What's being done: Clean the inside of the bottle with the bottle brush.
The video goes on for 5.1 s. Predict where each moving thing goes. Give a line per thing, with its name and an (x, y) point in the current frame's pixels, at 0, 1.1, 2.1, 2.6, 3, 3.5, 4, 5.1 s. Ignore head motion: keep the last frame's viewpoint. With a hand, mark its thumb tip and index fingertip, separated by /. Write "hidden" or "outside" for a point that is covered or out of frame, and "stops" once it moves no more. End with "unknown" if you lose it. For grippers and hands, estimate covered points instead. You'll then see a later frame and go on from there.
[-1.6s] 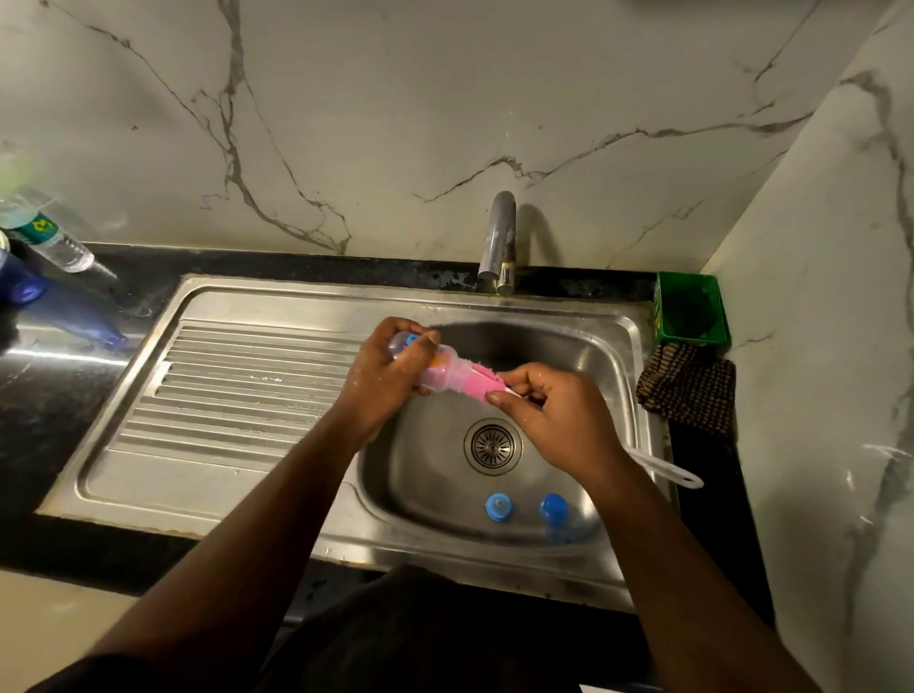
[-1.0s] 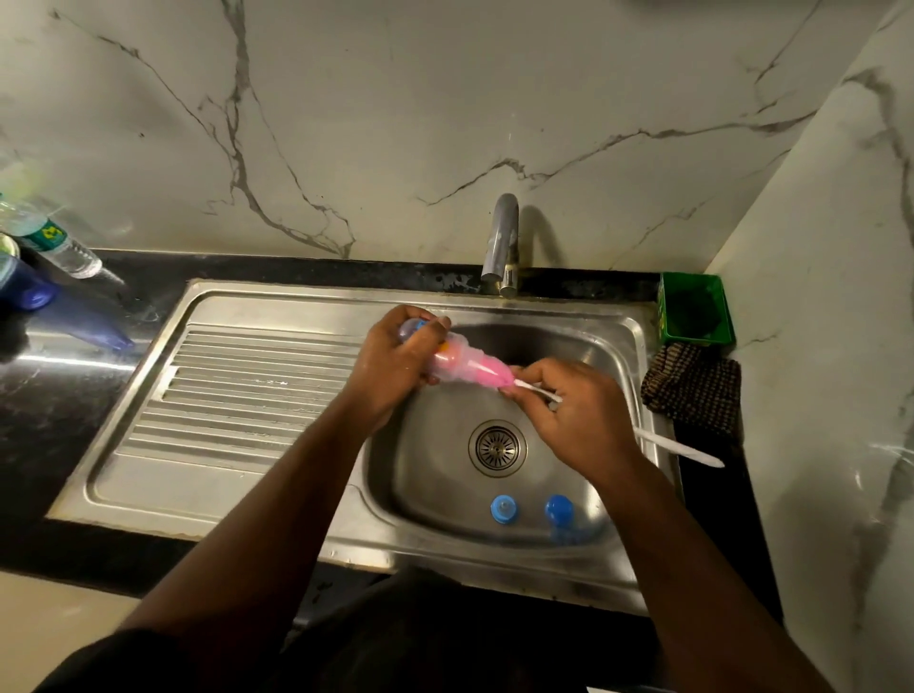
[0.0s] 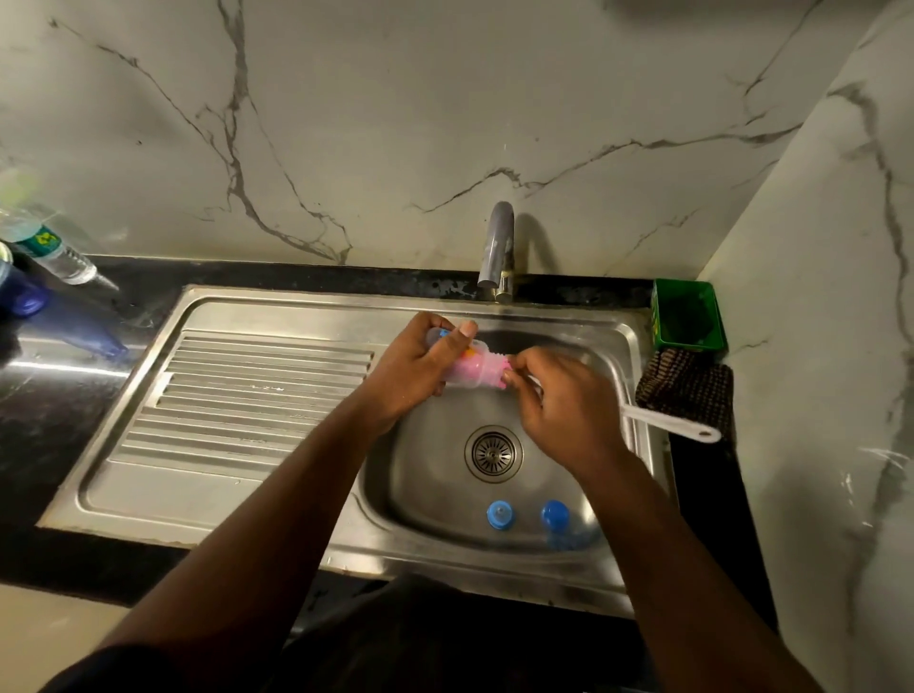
small clear baby bottle: (460, 360) (452, 360) (447, 352) (456, 364) (453, 366) (458, 374) (446, 366) (429, 370)
bottle brush with pink sponge and white handle: (550, 389) (536, 392) (540, 381) (535, 397) (538, 383) (537, 402) (524, 395) (510, 400)
left hand: (464, 317)/(452, 333) (455, 360)/(453, 330) (452, 352)/(451, 326) (457, 365)/(458, 340) (458, 350)/(454, 345) (466, 358)/(461, 348) (450, 359)/(446, 341) (425, 362)/(430, 343)
right hand: (515, 371)/(521, 368) (512, 374)/(520, 379) (520, 376)/(524, 370) (514, 385)/(513, 381) (524, 380)/(521, 372) (515, 399)/(526, 397) (510, 389)/(518, 387) (478, 404)/(494, 393)

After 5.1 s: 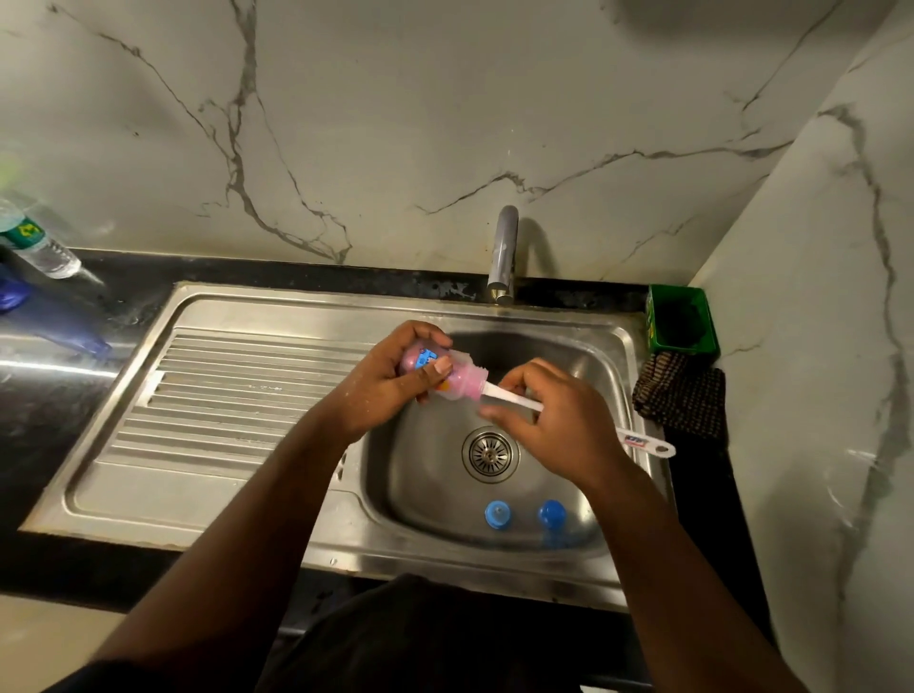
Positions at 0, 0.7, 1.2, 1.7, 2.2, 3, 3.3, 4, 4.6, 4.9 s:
small clear baby bottle: (443, 370) (429, 367) (419, 359) (434, 363) (430, 368) (428, 368) (423, 367) (440, 383) (446, 380) (436, 378)
bottle brush with pink sponge and white handle: (521, 400) (533, 396) (519, 390) (523, 389) (530, 395) (541, 391) (534, 392) (514, 406) (527, 404) (531, 413)
left hand: (441, 362)/(443, 344) (429, 359)/(431, 343) (420, 352)/(419, 335) (437, 361)/(436, 341) (440, 350)/(434, 353) (437, 382)/(432, 347) (432, 378)/(427, 347) (447, 394)/(443, 362) (457, 393)/(451, 360) (447, 392)/(443, 357)
right hand: (491, 404)/(505, 394) (512, 401)/(522, 392) (518, 384)/(513, 386) (515, 385)/(513, 384) (515, 392)/(518, 390) (531, 388)/(534, 385) (523, 388)/(525, 389) (490, 399)/(495, 408) (501, 401)/(512, 400) (502, 407)/(512, 409)

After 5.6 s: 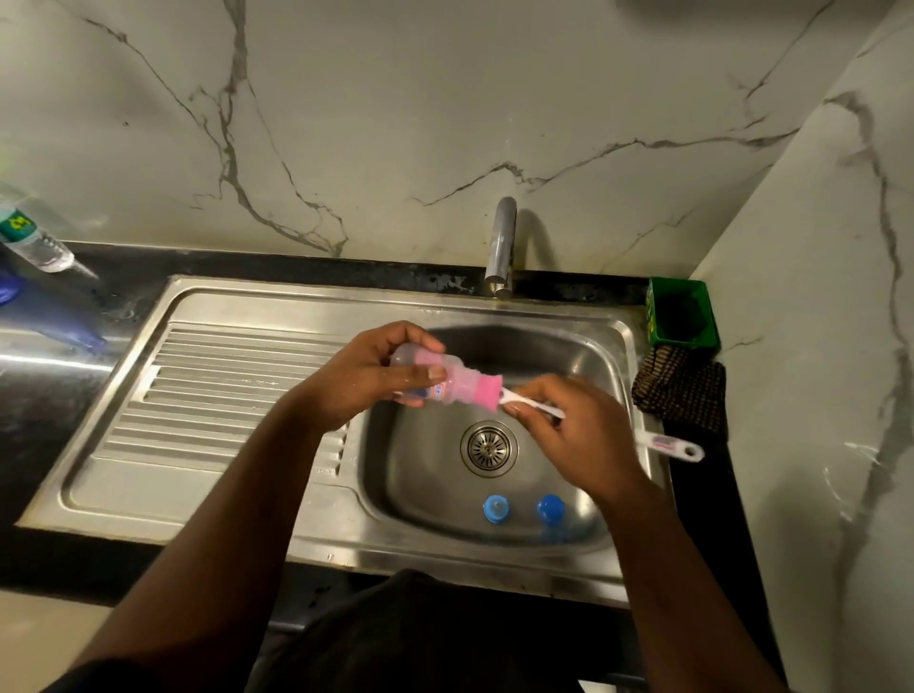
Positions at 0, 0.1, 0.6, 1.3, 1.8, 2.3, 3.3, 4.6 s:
small clear baby bottle: (434, 376) (426, 378) (430, 375) (423, 383) (472, 392) (442, 386) (463, 395) (457, 347)
bottle brush with pink sponge and white handle: (538, 406) (553, 408) (555, 399) (559, 406) (528, 370) (529, 396) (529, 404) (509, 432)
left hand: (438, 373)/(438, 352) (436, 367)/(433, 358) (438, 371)/(436, 351) (427, 418)/(433, 367) (493, 383)/(473, 382) (465, 361)/(456, 361) (484, 425)/(471, 381) (454, 342)/(450, 339)
right hand: (512, 401)/(524, 403) (527, 401)/(542, 402) (525, 396)/(537, 392) (520, 401)/(521, 387) (511, 357)/(520, 311) (505, 381)/(504, 335) (497, 381)/(508, 335) (500, 359)/(489, 355)

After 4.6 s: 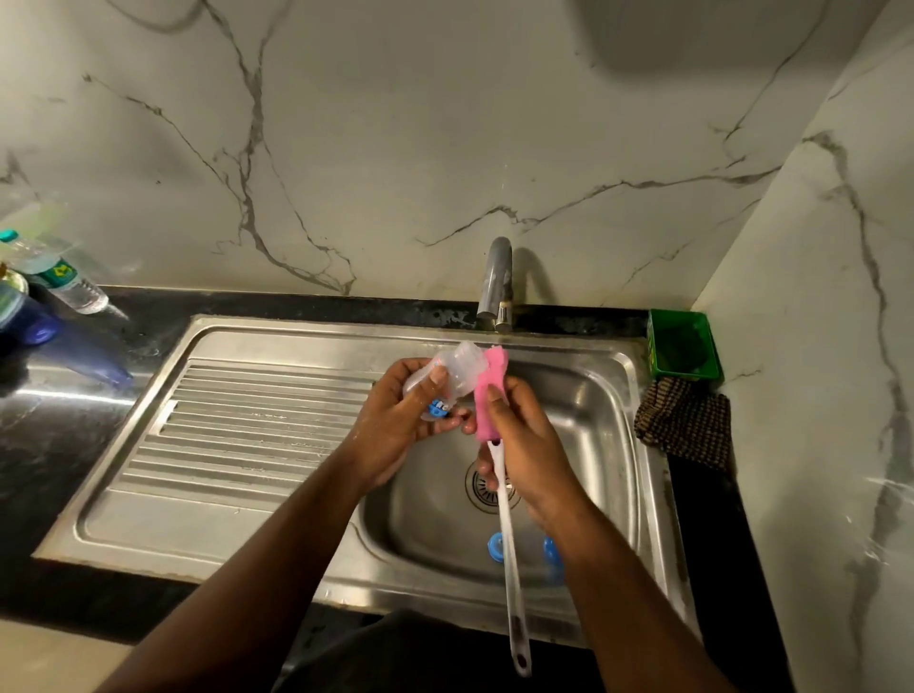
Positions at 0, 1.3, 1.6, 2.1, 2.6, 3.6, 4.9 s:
small clear baby bottle: (447, 380) (437, 406) (434, 406) (458, 425) (434, 383) (463, 394) (446, 386)
bottle brush with pink sponge and white handle: (498, 464) (563, 420) (561, 445) (568, 444) (527, 457) (536, 426) (520, 475)
left hand: (442, 375)/(442, 373) (451, 425)/(438, 392) (456, 434)/(444, 381) (473, 453)/(463, 394) (449, 400)/(429, 360) (453, 374)/(472, 367) (446, 398)/(454, 369)
right hand: (488, 392)/(479, 388) (500, 384)/(498, 344) (486, 414)/(486, 394) (506, 395)/(503, 386) (510, 397)/(500, 399) (503, 388)/(508, 384) (470, 424)/(487, 376)

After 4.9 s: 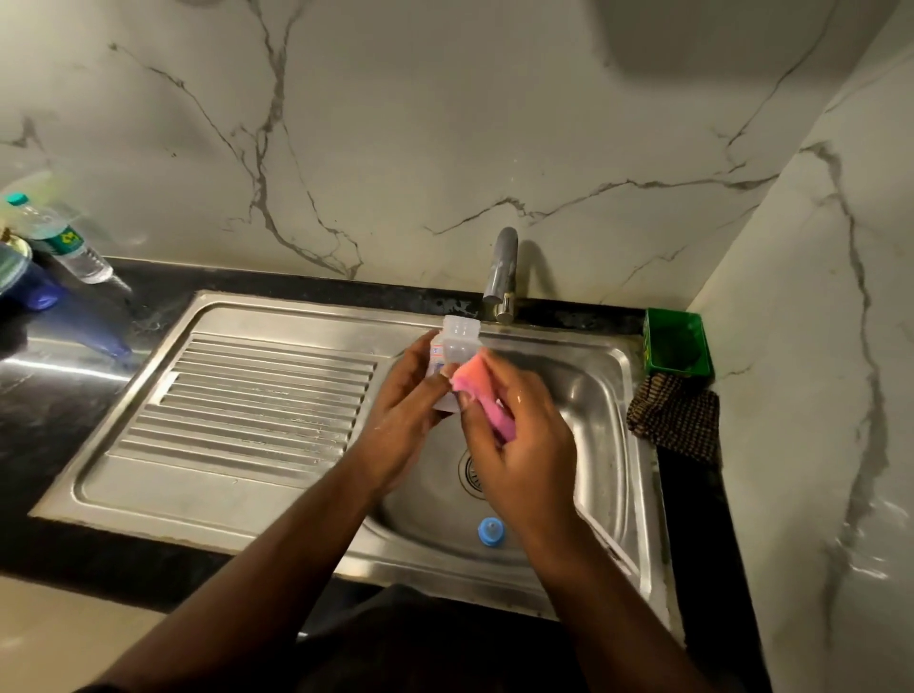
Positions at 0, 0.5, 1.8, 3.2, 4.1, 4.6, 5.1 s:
small clear baby bottle: (453, 360) (467, 387) (447, 353) (426, 353) (434, 359) stops
bottle brush with pink sponge and white handle: (520, 444) (518, 398) (505, 413) (476, 405) (481, 387) (495, 397) (481, 398)
left hand: (453, 370)/(460, 345) (446, 356)/(475, 372) (422, 326)/(461, 346) (407, 311)/(452, 330) (404, 320)/(451, 336) (437, 325)/(452, 335) (429, 320)/(464, 334)
right hand: (475, 394)/(493, 350) (491, 353)/(509, 310) (474, 376)/(476, 362) (459, 381)/(470, 325) (466, 367)/(475, 319) (480, 373)/(488, 329) (458, 368)/(470, 319)

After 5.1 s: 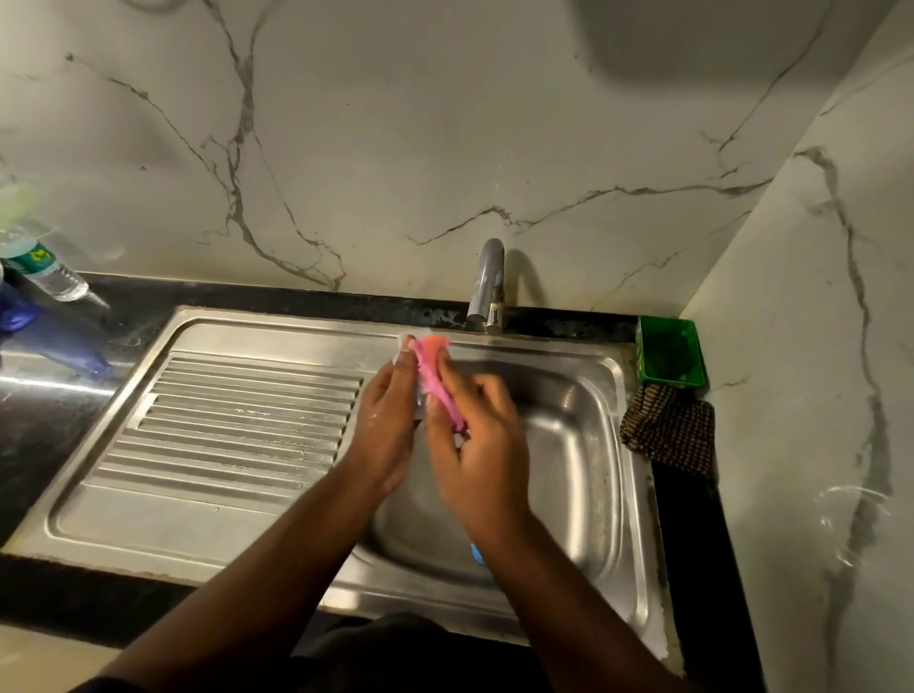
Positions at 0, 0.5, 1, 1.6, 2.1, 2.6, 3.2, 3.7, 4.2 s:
small clear baby bottle: (418, 383) (445, 382) (431, 372) (431, 403) (429, 407) (446, 396) (436, 389) (446, 396) (466, 412)
bottle brush with pink sponge and white handle: (463, 430) (507, 422) (473, 449) (489, 442) (500, 446) (537, 449) (520, 461) (546, 449) (553, 441)
left hand: (407, 346)/(445, 358) (437, 362)/(467, 368) (404, 346)/(458, 364) (419, 366)/(460, 380) (428, 361)/(453, 371) (477, 429)/(453, 366) (439, 368)/(450, 368) (445, 367)/(462, 372) (465, 392)/(468, 394)
right hand: (438, 399)/(449, 347) (485, 388)/(500, 351) (447, 419)/(460, 373) (461, 408)/(468, 365) (470, 410)/(475, 372) (506, 411)/(517, 367) (489, 417)/(494, 379) (507, 420)/(513, 381) (515, 411)/(521, 372)

